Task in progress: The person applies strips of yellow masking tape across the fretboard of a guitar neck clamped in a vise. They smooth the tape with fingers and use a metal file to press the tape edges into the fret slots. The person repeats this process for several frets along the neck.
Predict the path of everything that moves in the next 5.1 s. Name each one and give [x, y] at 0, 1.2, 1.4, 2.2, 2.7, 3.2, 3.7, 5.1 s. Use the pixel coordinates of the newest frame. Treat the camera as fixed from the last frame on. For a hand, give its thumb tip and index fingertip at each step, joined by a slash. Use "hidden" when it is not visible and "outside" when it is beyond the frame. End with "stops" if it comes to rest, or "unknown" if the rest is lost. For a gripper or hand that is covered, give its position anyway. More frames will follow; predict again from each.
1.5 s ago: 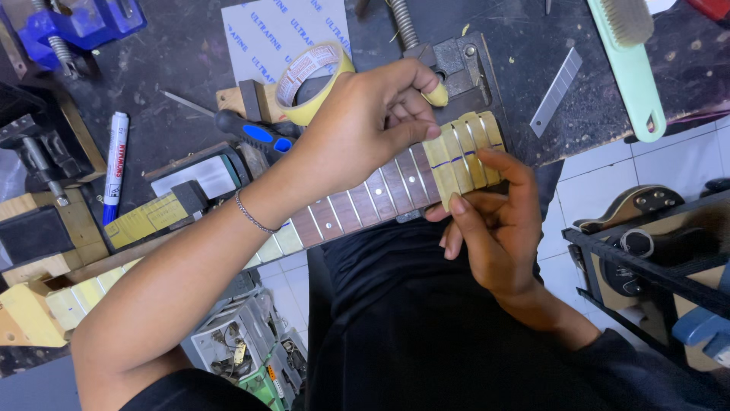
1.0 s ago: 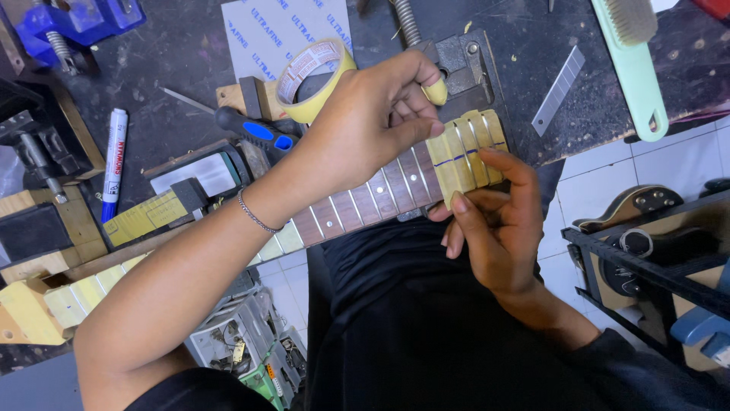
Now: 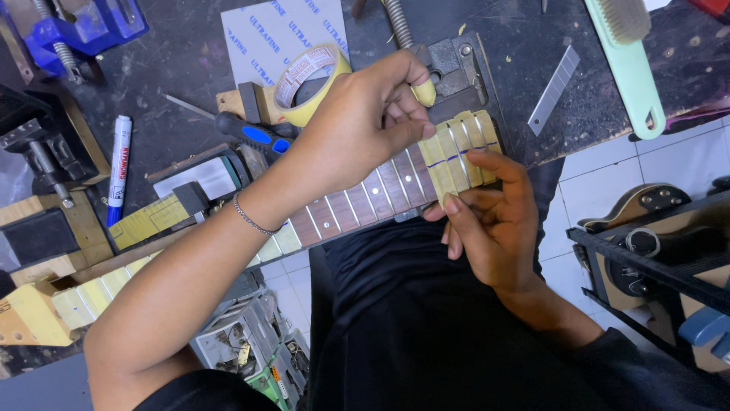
right hand: [450, 201]/[472, 157] [458, 201]/[483, 176] [460, 200]/[483, 179] [455, 200]/[480, 182] [457, 200]/[480, 180] [459, 200]/[482, 186] [460, 201]/[484, 189] [459, 204]/[479, 181]

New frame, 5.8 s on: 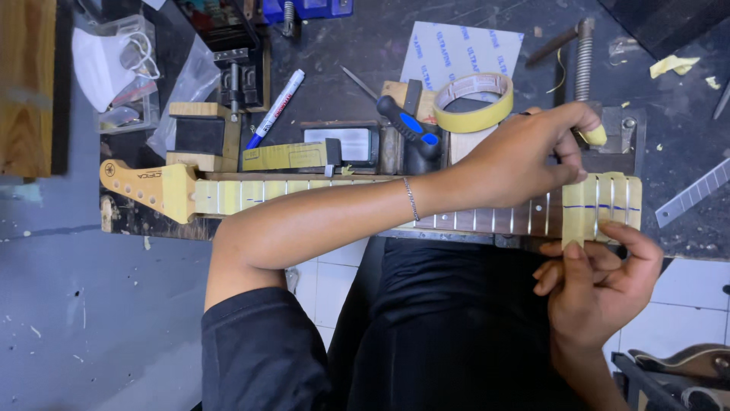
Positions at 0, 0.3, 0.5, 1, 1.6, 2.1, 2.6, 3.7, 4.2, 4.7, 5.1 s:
left hand: [585, 176]/[593, 139] [586, 177]/[597, 137] [586, 174]/[596, 146] [571, 175]/[586, 137] [557, 180]/[580, 127] [557, 174]/[579, 129] [564, 177]/[583, 134] [570, 174]/[576, 138] [559, 174]/[577, 143] [559, 187]/[596, 125] [561, 212]/[591, 129]

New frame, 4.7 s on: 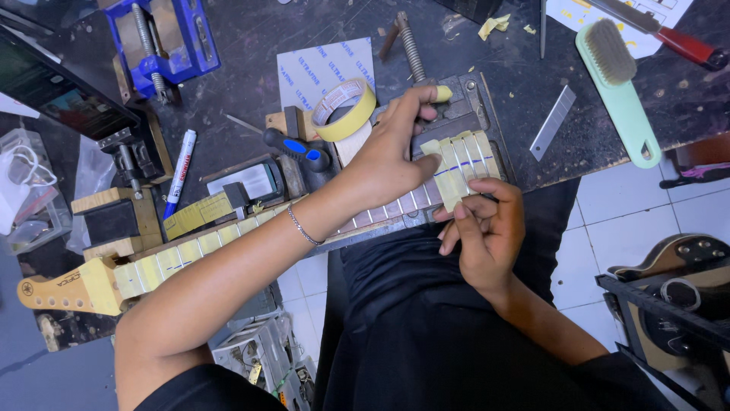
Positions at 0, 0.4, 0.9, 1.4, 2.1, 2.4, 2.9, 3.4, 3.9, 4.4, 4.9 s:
left hand: [433, 158]/[439, 97] [442, 179]/[438, 101] [446, 198]/[444, 113] [444, 198]/[445, 113] [438, 175]/[451, 107] [429, 152]/[446, 101] [432, 147]/[443, 100] [416, 135]/[412, 91] stops
right hand: [462, 202]/[475, 180] [460, 203]/[478, 181] [459, 202]/[474, 177] [457, 202]/[475, 177] [460, 202]/[476, 178] [460, 202]/[476, 179] [479, 211]/[497, 185] [450, 189]/[470, 92] [438, 152]/[443, 54] [440, 170]/[438, 61] [453, 201]/[464, 95]

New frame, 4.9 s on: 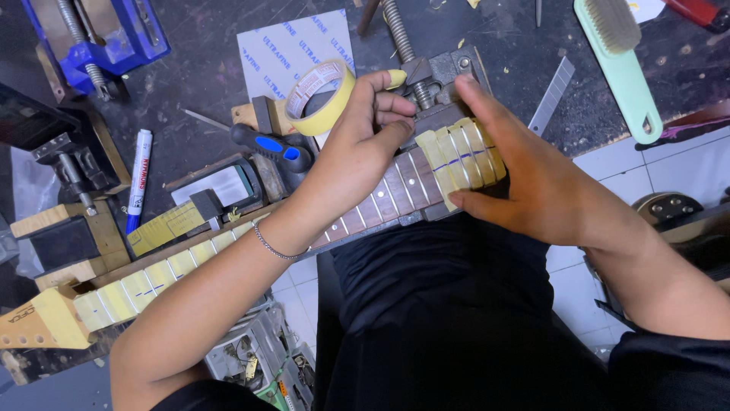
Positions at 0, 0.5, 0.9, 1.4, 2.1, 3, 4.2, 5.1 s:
snap-off metal cutter blade: [551, 97] [551, 97] [551, 97] [551, 97] [553, 131] [572, 132] [498, 207] [472, 192]
left hand: [406, 123]/[400, 81] [405, 126]/[400, 80] [406, 125]/[403, 79] [423, 141]/[412, 90] [414, 143]/[406, 92] [424, 132]/[418, 80] [435, 127]/[419, 90] [430, 133]/[419, 97]
right hand: [454, 201]/[462, 80] [441, 169]/[452, 54] [436, 153]/[426, 40] [457, 218]/[449, 86] [534, 147]/[543, 138] [553, 153]/[601, 125] [524, 236]/[507, 187] [481, 219]/[473, 164]

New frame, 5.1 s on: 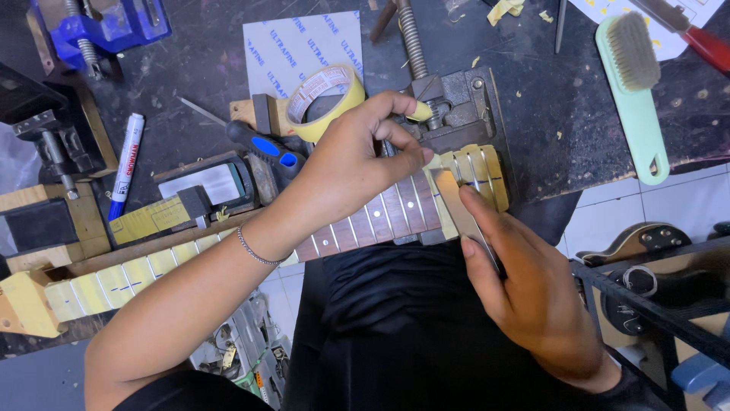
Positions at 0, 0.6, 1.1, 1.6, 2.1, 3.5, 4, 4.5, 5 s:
snap-off metal cutter blade: [463, 217] [461, 211] [460, 208] [461, 228] [460, 271] [447, 283] [469, 255] [482, 261] [454, 205]
right hand: [469, 247]/[467, 190] [471, 240]/[464, 181] [474, 238]/[464, 183] [483, 265]/[471, 208] [493, 303]/[478, 243] [487, 318]/[457, 268] [500, 296]/[485, 248] [511, 302]/[494, 257] [478, 236]/[470, 191]

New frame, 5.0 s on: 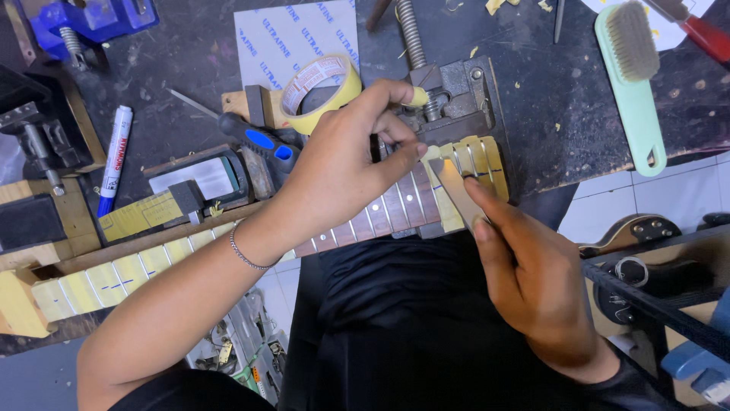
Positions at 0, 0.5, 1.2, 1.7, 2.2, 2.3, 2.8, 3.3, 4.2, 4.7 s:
snap-off metal cutter blade: [459, 198] [464, 210] [478, 276] [510, 293] [481, 284] [474, 282] [441, 269] [451, 264] [440, 202] [438, 199]
left hand: [418, 147]/[416, 104] [417, 140]/[413, 105] [456, 225]/[470, 221] [407, 103]/[411, 77] [362, 54]/[387, 46] [362, 101]/[408, 103] [430, 174]/[423, 120] [433, 158]/[426, 107] [423, 161]/[428, 120] [422, 156]/[428, 121]
right hand: [482, 229]/[474, 183] [489, 242]/[477, 196] [507, 311]/[492, 266] [544, 344]/[532, 273] [481, 328]/[502, 272] [476, 317]/[494, 278] [458, 318]/[452, 274] [459, 318]/[458, 274] [460, 245]/[435, 197] [445, 245]/[430, 196]

